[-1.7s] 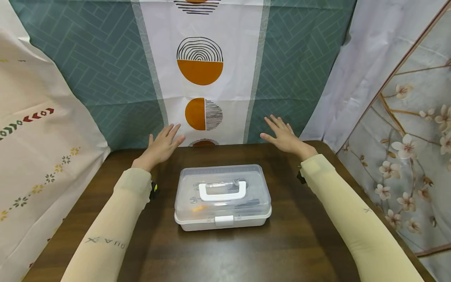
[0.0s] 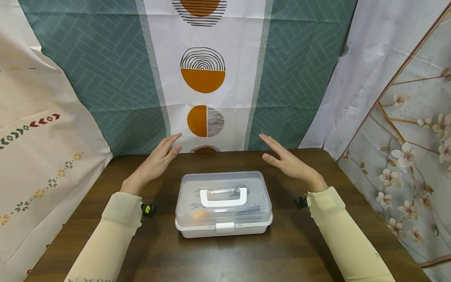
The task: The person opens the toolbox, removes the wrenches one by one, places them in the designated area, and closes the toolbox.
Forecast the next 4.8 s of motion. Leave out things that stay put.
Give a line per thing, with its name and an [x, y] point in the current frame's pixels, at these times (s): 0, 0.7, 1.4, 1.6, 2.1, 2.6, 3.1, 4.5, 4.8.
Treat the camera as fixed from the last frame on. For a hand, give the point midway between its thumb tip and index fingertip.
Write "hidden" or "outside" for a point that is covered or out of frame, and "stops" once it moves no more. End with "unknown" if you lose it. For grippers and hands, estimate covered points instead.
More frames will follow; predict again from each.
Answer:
left hand: [178, 140] [182, 145] [185, 150] [184, 153] [186, 157] [192, 168] [195, 188] [208, 219] [208, 217]
right hand: [260, 146] [258, 152] [254, 161] [253, 165] [249, 171] [246, 177] [242, 185] [235, 206] [230, 217]

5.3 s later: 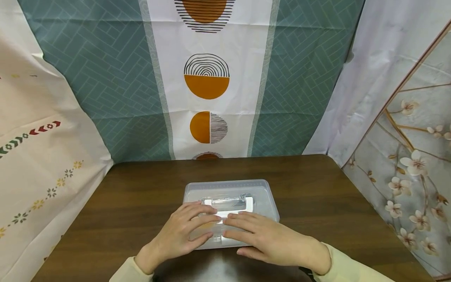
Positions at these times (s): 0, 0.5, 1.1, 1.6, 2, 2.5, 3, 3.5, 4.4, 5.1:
right hand: [228, 245] [225, 251] [227, 248] [226, 250] [223, 250] [219, 248] stops

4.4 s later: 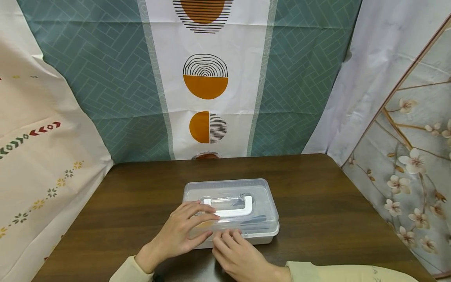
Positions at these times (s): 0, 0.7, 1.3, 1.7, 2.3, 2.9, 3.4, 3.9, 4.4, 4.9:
right hand: [218, 248] [218, 249] [217, 250] [218, 251] [220, 256] [218, 275] [219, 276] [222, 272] [222, 271] [218, 266]

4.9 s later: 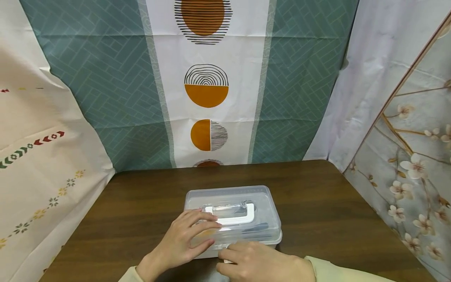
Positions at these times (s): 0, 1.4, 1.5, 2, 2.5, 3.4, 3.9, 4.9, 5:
left hand: [215, 234] [215, 234] [216, 234] [216, 234] [216, 234] [213, 222] [208, 221] [205, 209] [206, 208]
right hand: [220, 275] [254, 226] [254, 226] [252, 230] [252, 229] [253, 214] [252, 204] [272, 188] [274, 186]

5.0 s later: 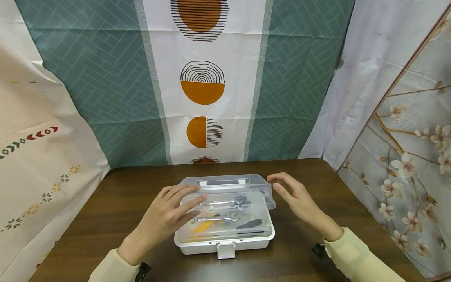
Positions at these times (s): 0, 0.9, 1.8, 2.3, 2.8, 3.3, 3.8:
left hand: [200, 205] [200, 200] [199, 193] [198, 184] [198, 171] [196, 166] [195, 164]
right hand: [269, 183] [264, 200] stops

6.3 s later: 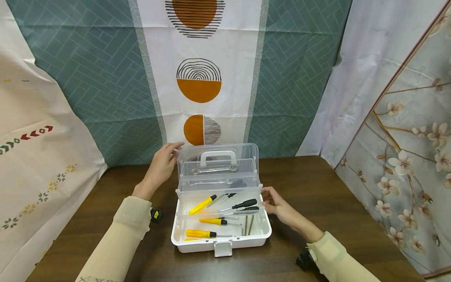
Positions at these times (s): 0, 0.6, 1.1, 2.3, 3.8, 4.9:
left hand: [178, 149] [177, 151] [178, 155] [180, 166] [184, 172] [179, 164]

